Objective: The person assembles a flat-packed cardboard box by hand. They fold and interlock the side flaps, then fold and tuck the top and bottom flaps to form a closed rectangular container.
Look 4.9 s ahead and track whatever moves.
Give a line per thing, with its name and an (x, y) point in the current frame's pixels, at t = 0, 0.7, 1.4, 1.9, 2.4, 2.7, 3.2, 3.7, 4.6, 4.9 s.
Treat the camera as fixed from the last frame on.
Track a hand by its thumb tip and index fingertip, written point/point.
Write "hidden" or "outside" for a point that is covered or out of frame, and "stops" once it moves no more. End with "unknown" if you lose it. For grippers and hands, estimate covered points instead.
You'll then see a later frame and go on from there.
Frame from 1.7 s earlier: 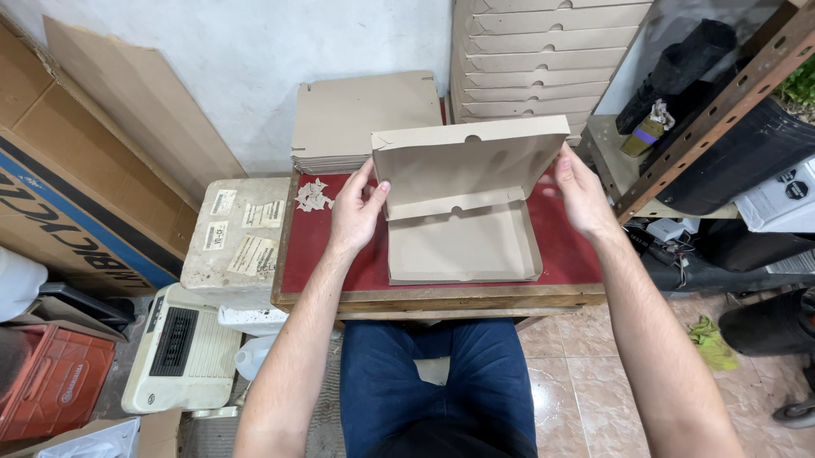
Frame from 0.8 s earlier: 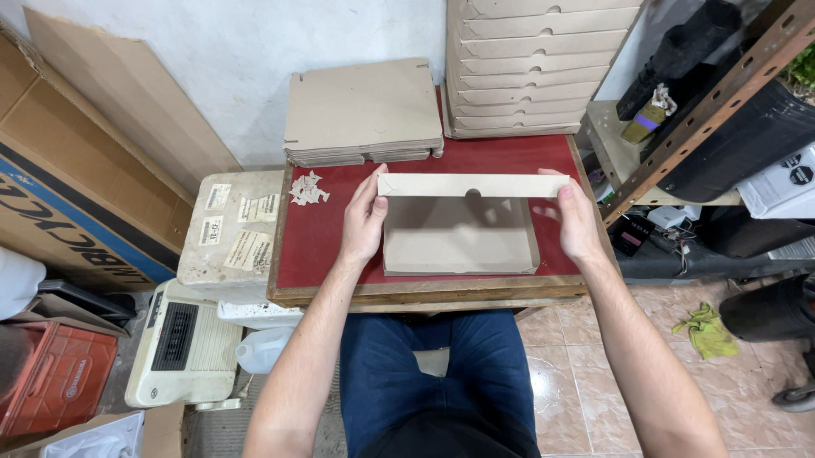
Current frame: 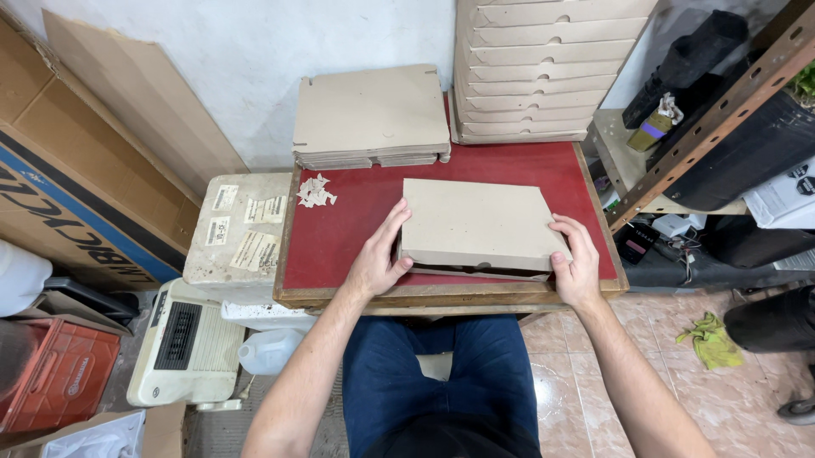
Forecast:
brown cardboard box with hinged lid: (476, 226) (479, 223) (484, 221) (481, 219) (480, 219) (478, 220) (478, 213) (462, 203) stops
left hand: (415, 265)/(410, 210) (428, 266)/(418, 211) (428, 236)/(420, 198) (428, 235)/(420, 197) (424, 227)/(415, 192) (423, 223)/(410, 187) (423, 230)/(406, 198) (408, 235)/(384, 210) (408, 238)/(393, 230) (399, 236)/(395, 224)
right hand: (556, 251)/(551, 223) (553, 251)/(552, 223) (548, 251)/(554, 224) (540, 254)/(549, 221) (539, 258)/(549, 223) (537, 259)/(548, 223) (541, 249)/(551, 221) (534, 236)/(546, 219) (538, 230)/(549, 225) (542, 230)/(552, 224)

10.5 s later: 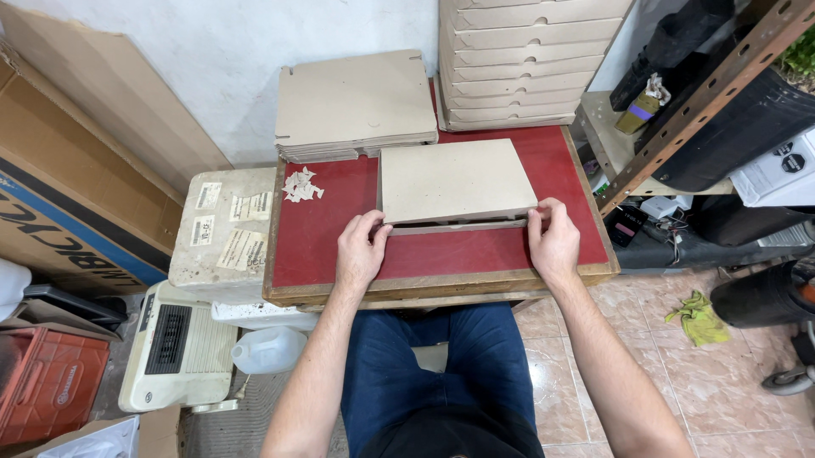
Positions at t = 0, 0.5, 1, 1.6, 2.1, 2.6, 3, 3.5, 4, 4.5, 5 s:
brown cardboard box with hinged lid: (455, 184) (454, 184) (452, 185) (453, 184) (450, 185) (450, 185) (450, 184) (451, 186) (446, 201) (442, 214) (443, 214)
left hand: (389, 227)/(383, 215) (387, 227)/(381, 216) (387, 226)/(383, 213) (390, 227)/(386, 214) (387, 228)/(382, 215) (386, 228)/(383, 214) (388, 227)/(386, 218) (399, 235)/(393, 216) (394, 230)/(385, 232) (430, 205)/(425, 180) (433, 207)/(422, 181)
right hand: (532, 212)/(541, 206) (531, 211)/(536, 207) (530, 213)/(532, 210) (526, 207)/(530, 202) (516, 216)/(521, 201) (524, 217)/(524, 209) (526, 215)/(525, 210) (524, 220)/(520, 208) (515, 219)/(520, 224) (447, 208)/(449, 181) (439, 210)/(452, 178)

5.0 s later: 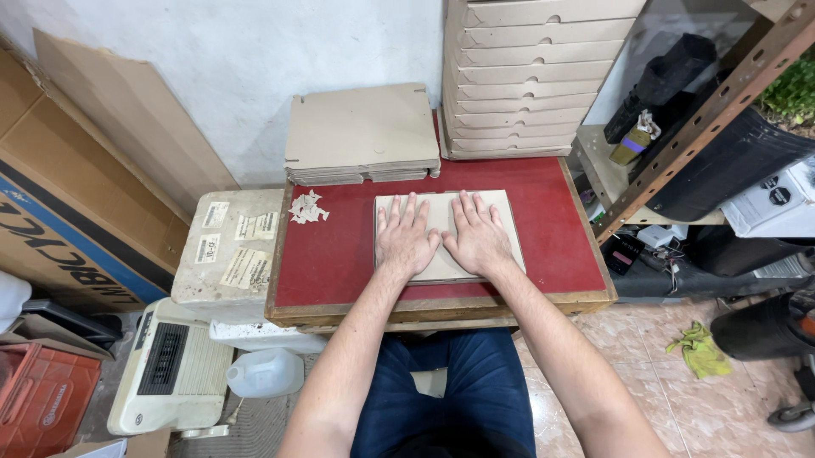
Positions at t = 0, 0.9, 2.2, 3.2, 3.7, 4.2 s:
left hand: (436, 230)/(425, 205) (418, 222)/(380, 205) (343, 205)/(360, 206) (436, 233)/(432, 209) stops
right hand: (442, 233)/(455, 202) (472, 222)/(501, 202) (560, 198)/(527, 206) (441, 236)/(444, 208) stops

